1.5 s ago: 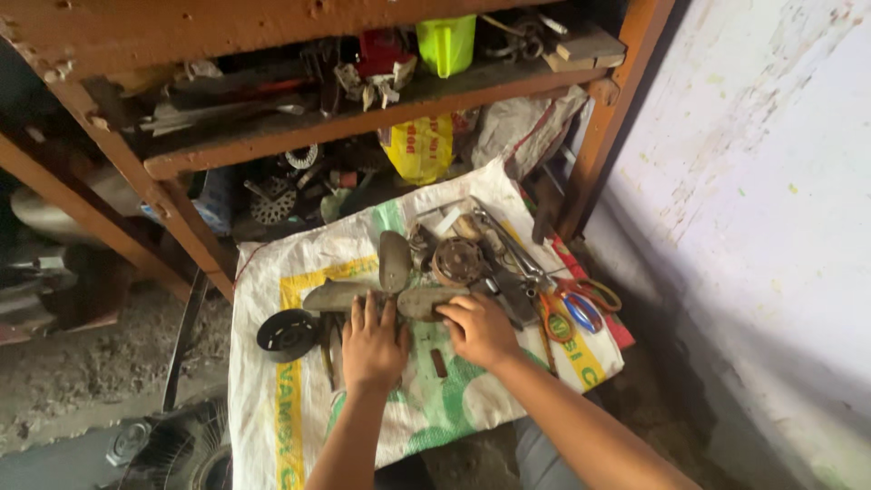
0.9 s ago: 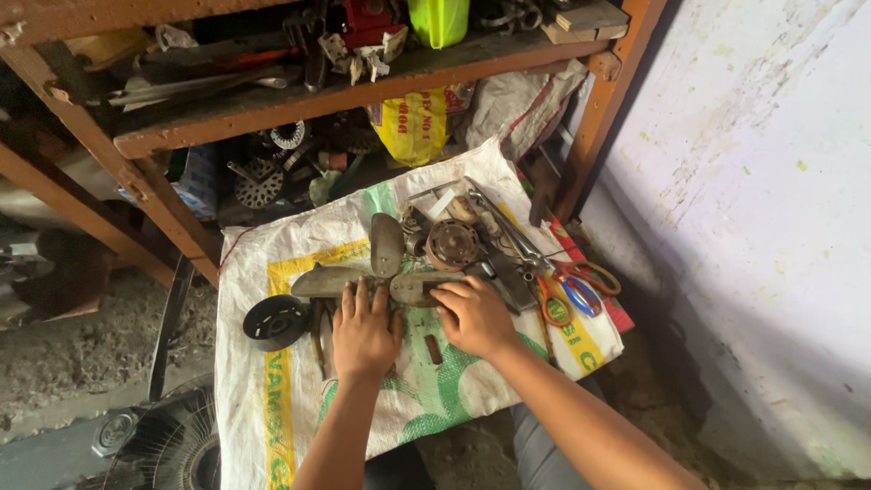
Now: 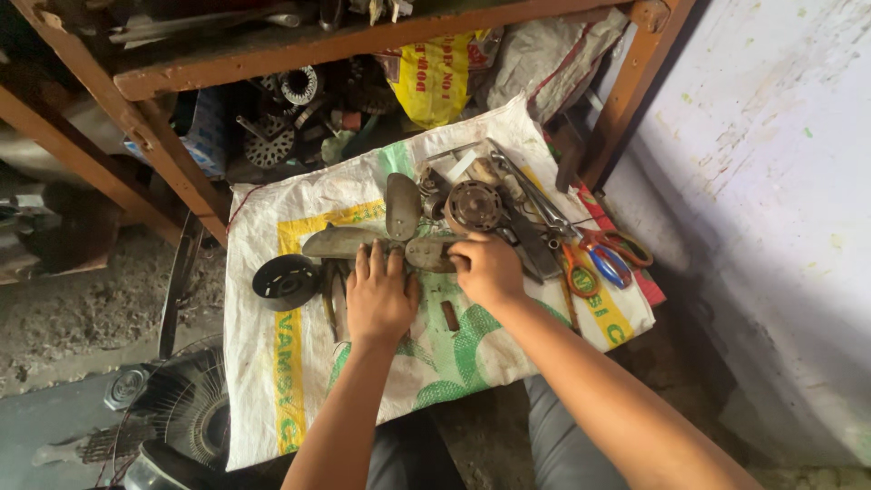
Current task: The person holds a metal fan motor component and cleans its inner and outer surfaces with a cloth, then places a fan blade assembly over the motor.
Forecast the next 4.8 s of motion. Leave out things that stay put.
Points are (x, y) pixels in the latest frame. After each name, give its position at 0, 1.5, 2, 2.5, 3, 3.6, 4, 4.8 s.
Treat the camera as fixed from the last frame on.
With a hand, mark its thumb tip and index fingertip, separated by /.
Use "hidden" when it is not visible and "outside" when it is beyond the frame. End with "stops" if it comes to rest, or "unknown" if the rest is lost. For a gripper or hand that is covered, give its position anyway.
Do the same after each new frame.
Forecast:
right hand: (453, 257)/(452, 251) (469, 246)/(465, 244) (425, 245)/(413, 237) (459, 238)/(455, 237) (444, 244)/(430, 237) (469, 244)/(458, 238) (462, 258)/(452, 247) (472, 255)/(459, 245)

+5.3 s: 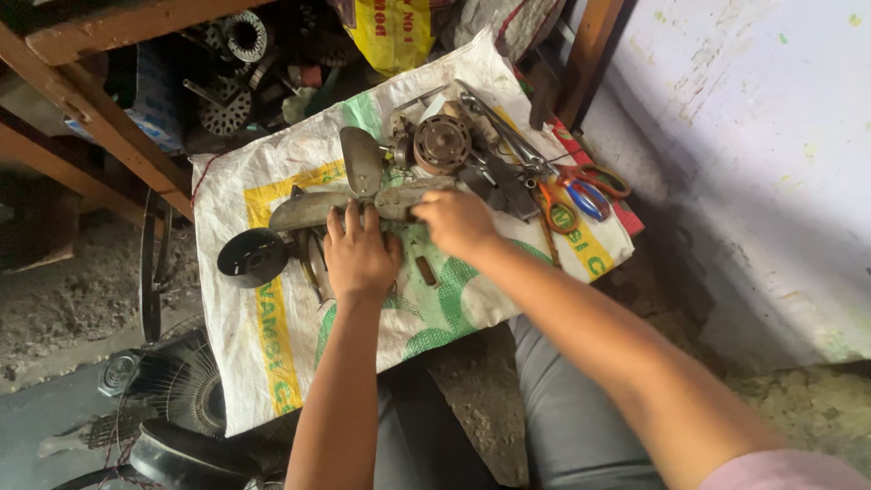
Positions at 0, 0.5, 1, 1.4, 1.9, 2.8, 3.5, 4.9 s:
small piece of sandpaper: hidden hidden (426, 207) (395, 205) (430, 175) (431, 171) (454, 160) (407, 218)
right hand: (434, 218)/(414, 214) (408, 218)/(396, 212) (442, 212)/(430, 207) (404, 211)/(400, 202) (436, 167)/(430, 159) (420, 176)/(427, 171) (448, 161)/(455, 156) (429, 222)/(410, 221)

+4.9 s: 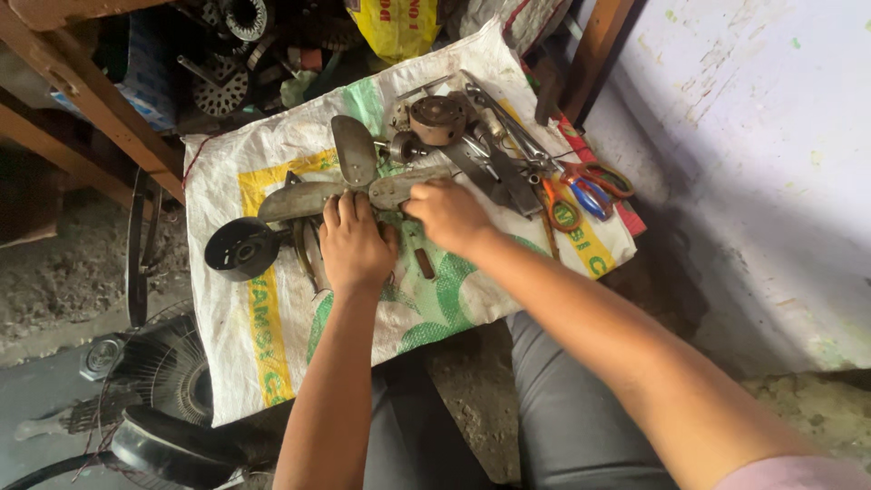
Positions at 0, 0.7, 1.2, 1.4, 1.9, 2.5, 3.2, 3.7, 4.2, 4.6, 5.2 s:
right hand: (428, 212)/(408, 210) (445, 187)/(431, 181) (401, 210)/(384, 201) (421, 203)/(406, 199) (401, 209)/(391, 203) (403, 204)/(391, 204) (384, 209)/(379, 212) (433, 176)/(428, 173) (429, 193)/(409, 193) (435, 177)/(422, 173) (436, 208)/(416, 203)

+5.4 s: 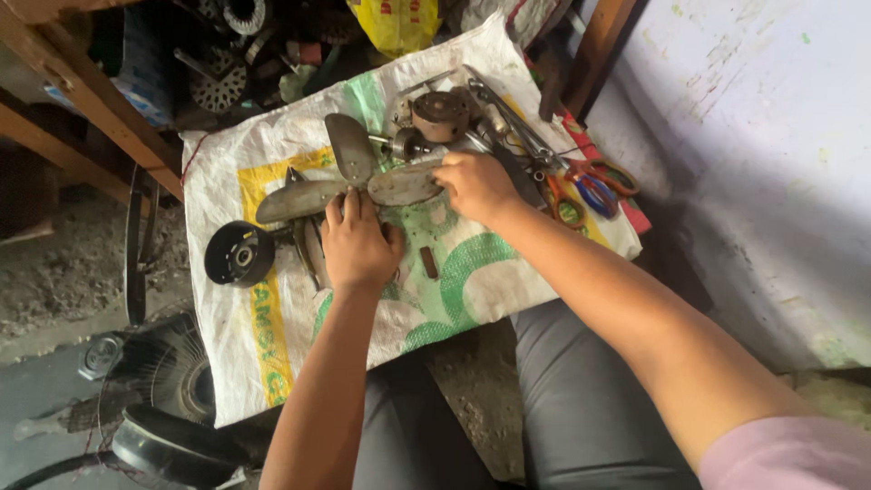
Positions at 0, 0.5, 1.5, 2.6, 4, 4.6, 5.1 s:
small piece of sandpaper: hidden hidden (444, 157) (448, 166) (460, 173) (429, 181) (418, 204)
right hand: (450, 185)/(436, 177) (412, 198)/(400, 200) (454, 151)/(454, 133) (445, 157)/(444, 143) (439, 181)/(462, 185) (441, 177)/(443, 166) (426, 200)/(421, 191)

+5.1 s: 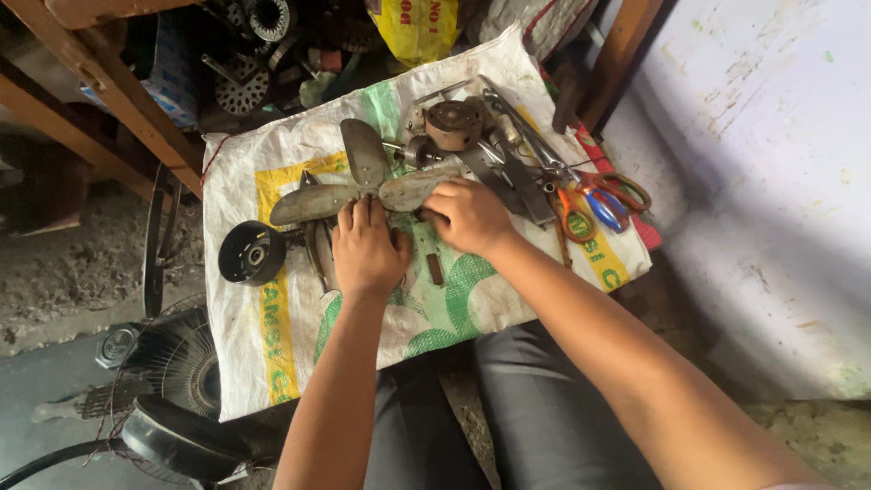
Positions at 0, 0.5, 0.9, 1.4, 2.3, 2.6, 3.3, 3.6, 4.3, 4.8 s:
small piece of sandpaper: (427, 214) (436, 205) (440, 173) (437, 187) (435, 217) (457, 185) (455, 195) (455, 195) (462, 192) (455, 199)
left hand: (400, 232)/(375, 197) (400, 234)/(375, 199) (400, 232)/(376, 200) (398, 231)/(377, 200) (400, 233)/(377, 202) (397, 231)/(377, 201) (408, 239)/(422, 203) stops
right hand: (435, 210)/(430, 201) (430, 208)/(437, 187) (437, 195)/(448, 176) (446, 196)/(444, 188) (430, 223)/(436, 211) (458, 187)/(459, 186) (452, 195)/(453, 189) (456, 196)/(453, 190) (464, 191)/(464, 186) (455, 201)/(453, 195)

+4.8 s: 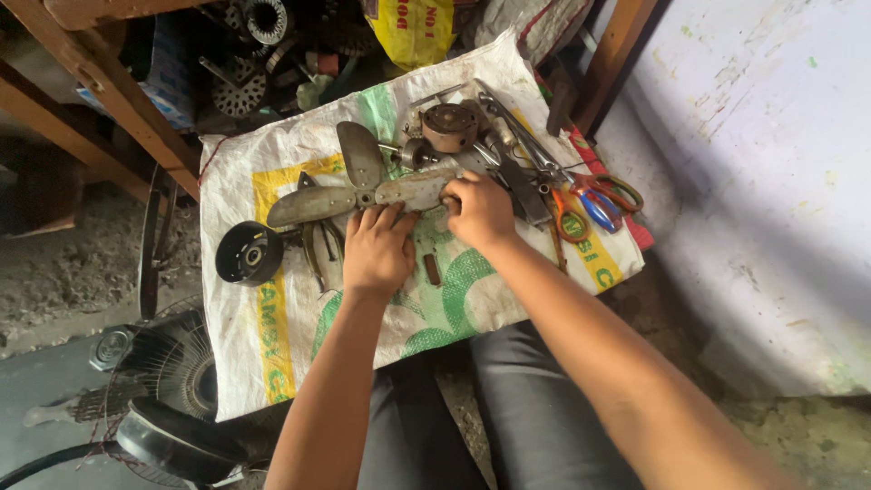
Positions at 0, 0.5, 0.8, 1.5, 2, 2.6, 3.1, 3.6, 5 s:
small piece of sandpaper: (449, 201) (456, 193) (444, 201) (461, 182) (440, 207) (446, 198) (439, 182) (437, 195) (449, 185)
right hand: (449, 203)/(447, 197) (458, 195)/(455, 191) (450, 206)/(445, 197) (464, 190)/(460, 186) (451, 218)/(442, 202) (453, 212)/(447, 201) (439, 190)/(439, 184) (443, 202)/(438, 195) (451, 195)/(450, 186)

